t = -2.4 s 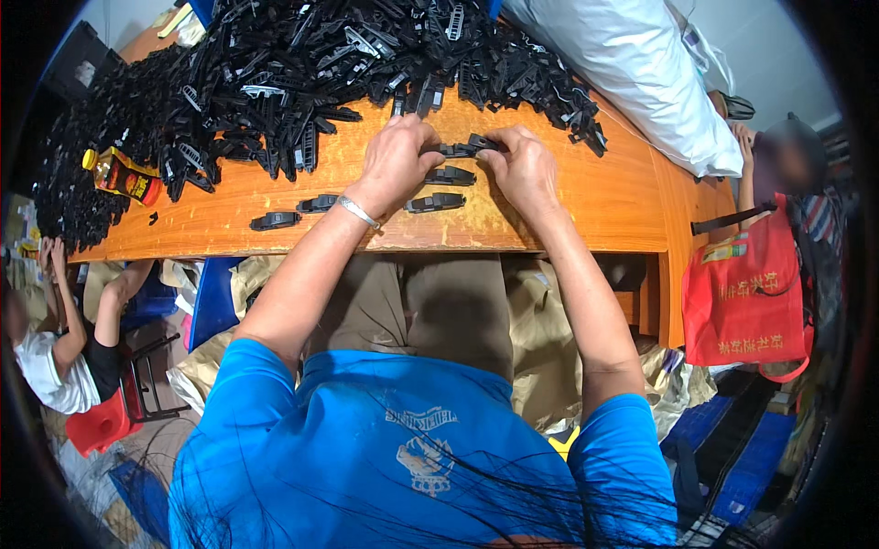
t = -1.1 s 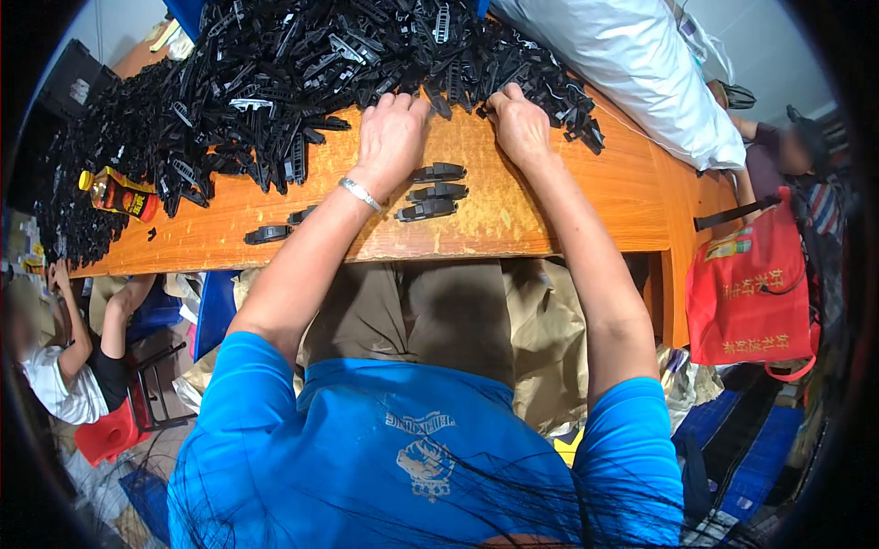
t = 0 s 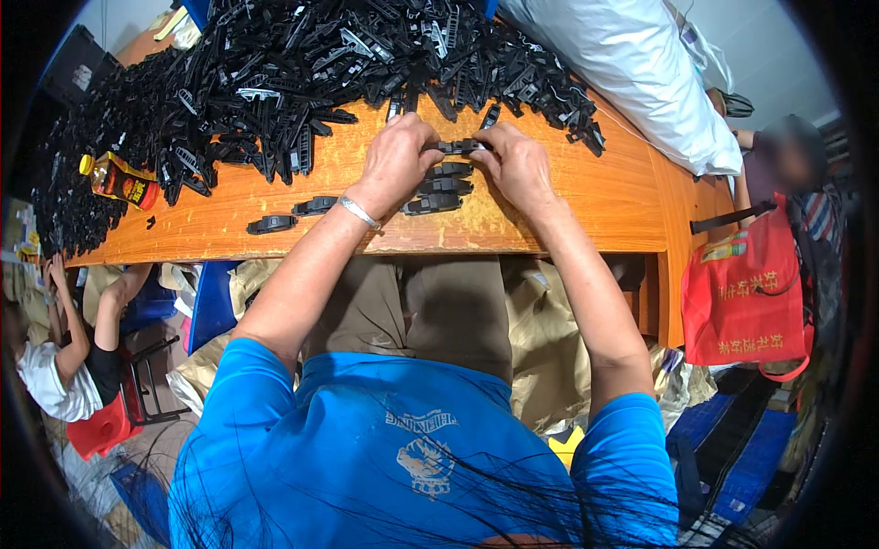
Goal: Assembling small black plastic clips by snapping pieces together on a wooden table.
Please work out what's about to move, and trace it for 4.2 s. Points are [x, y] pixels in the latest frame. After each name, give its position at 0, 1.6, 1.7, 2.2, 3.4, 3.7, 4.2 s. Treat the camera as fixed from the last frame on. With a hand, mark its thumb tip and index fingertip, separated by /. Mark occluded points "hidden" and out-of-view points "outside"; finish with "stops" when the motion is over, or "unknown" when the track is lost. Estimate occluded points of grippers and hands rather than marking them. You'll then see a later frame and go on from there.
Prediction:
black plastic clip: [272, 224] [272, 224] [272, 224] [272, 224] [247, 234] hidden hidden
black plastic clip: [316, 206] [316, 206] [316, 206] [316, 206] [248, 248] hidden hidden
black plastic clip: [433, 203] [433, 203] [433, 203] [433, 203] [362, 234] hidden hidden
black plastic clip: [444, 187] [444, 187] [444, 187] [444, 187] [345, 230] hidden hidden
black plastic clip: [449, 170] [449, 170] [449, 170] [449, 170] [350, 212] hidden hidden
black plastic clip: [452, 147] [456, 165] [456, 165] [456, 165] [358, 191] hidden hidden
black plastic clip: hidden [460, 145] [460, 146] [463, 145] [355, 179] [238, 250] hidden
small black plastic cap: hidden [501, 150] [500, 148] [482, 144] hidden hidden hidden
left hand: [438, 155]/[432, 146] [453, 149]/[449, 137] [448, 149]/[443, 137] [445, 151]/[441, 139] [347, 244]/[333, 197] [250, 296]/[239, 274] [307, 237]/[307, 221]
right hand: [480, 154]/[482, 142] [501, 157]/[508, 139] [501, 160]/[506, 144] [484, 153]/[487, 141] [381, 244]/[368, 181] [274, 306]/[245, 257] [330, 506]/[270, 475]

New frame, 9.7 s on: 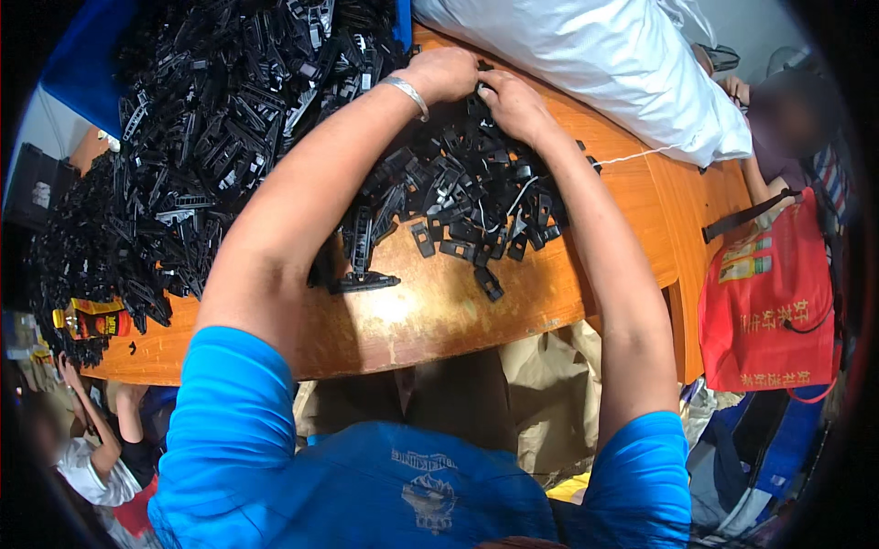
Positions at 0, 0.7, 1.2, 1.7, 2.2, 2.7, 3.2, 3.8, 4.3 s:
black plastic clip: [365, 283] [380, 283] [368, 308] [378, 317] [372, 335] [359, 342] hidden hidden hidden
black plastic clip: hidden hidden hidden hidden hidden hidden hidden [314, 242] [314, 308]
small black plastic cap: hidden [484, 254] [455, 284] [448, 287] [450, 287] [386, 325] hidden hidden hidden
small black plastic cap: hidden hidden [435, 254] [435, 254] [435, 254] [435, 254] [433, 253] [394, 291] [393, 317]
heap of small black plastic caps: [478, 192] [495, 176] stops
left hand: [484, 77]/[482, 73] [372, 295]/[372, 266] [368, 310]/[361, 309] [360, 331]/[384, 308] [347, 324]/[353, 309] [356, 341]/[344, 329] [239, 375]/[234, 356] [315, 262]/[303, 260] [303, 304]/[316, 289]
right hand: [489, 92]/[489, 75] [475, 268]/[480, 247] [440, 292]/[443, 269] [452, 298]/[454, 279] [448, 301]/[451, 282] [393, 333]/[387, 313] [421, 281]/[421, 265] [383, 312]/[375, 284] [392, 330]/[396, 313]

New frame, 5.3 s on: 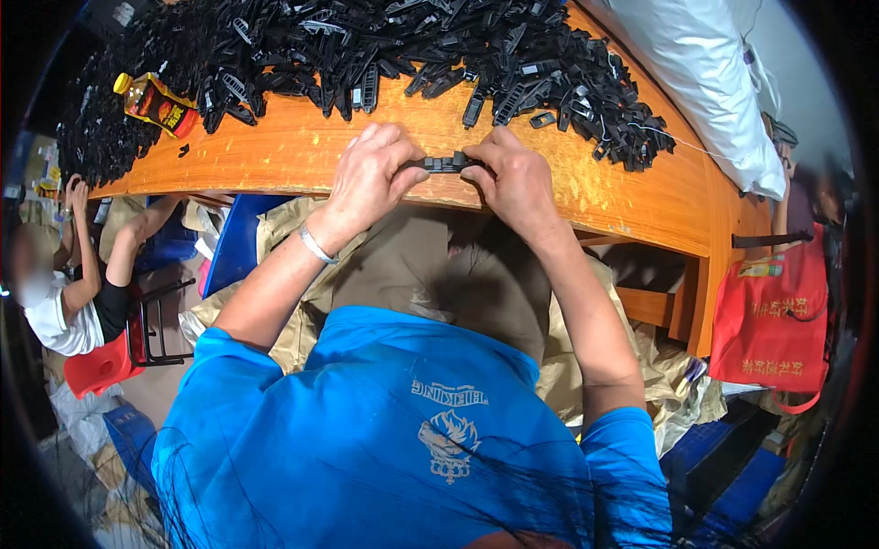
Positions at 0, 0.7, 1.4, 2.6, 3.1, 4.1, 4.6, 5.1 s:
black plastic clip: [474, 106] [474, 106] [478, 167] [401, 184] hidden hidden hidden hidden
small black plastic cap: [543, 119] [542, 122] [523, 170] hidden hidden hidden hidden hidden
left hand: [420, 175]/[416, 157] [420, 135]/[424, 112] [458, 172]/[460, 154] [369, 187]/[364, 172] [498, 142]/[494, 108] [458, 158]/[453, 144] [466, 158]/[463, 147] [372, 153]/[378, 131]
right hand: [466, 168]/[468, 154] [546, 129]/[538, 116] [512, 173]/[519, 154] [439, 190]/[440, 172] [547, 116]/[566, 112] [503, 155]/[509, 140] [491, 162]/[494, 145] [579, 132]/[586, 122]

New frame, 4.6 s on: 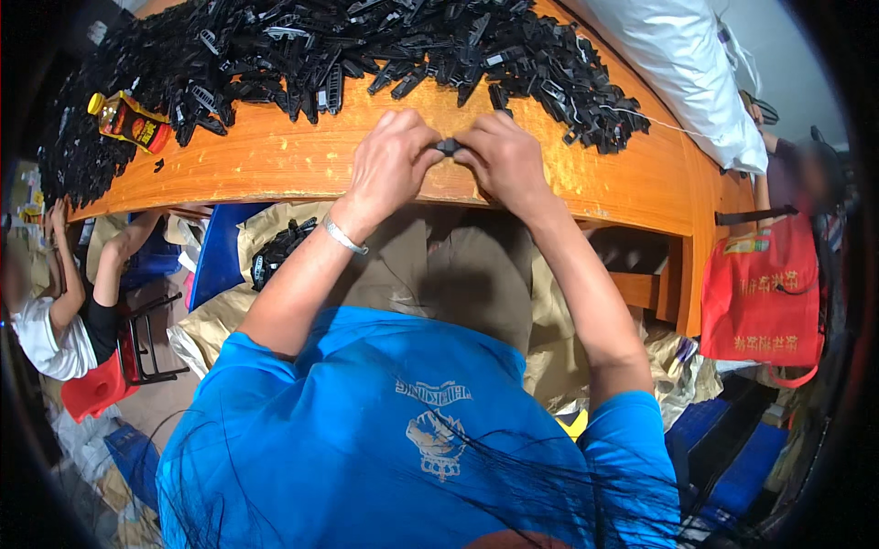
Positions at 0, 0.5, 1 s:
small black plastic cap: hidden [558, 111] [535, 119]
left hand: [434, 153]/[430, 142] [339, 155]/[345, 132] [498, 137]/[485, 119]
right hand: [460, 155]/[461, 138] [548, 118]/[554, 108] [520, 124]/[536, 109]

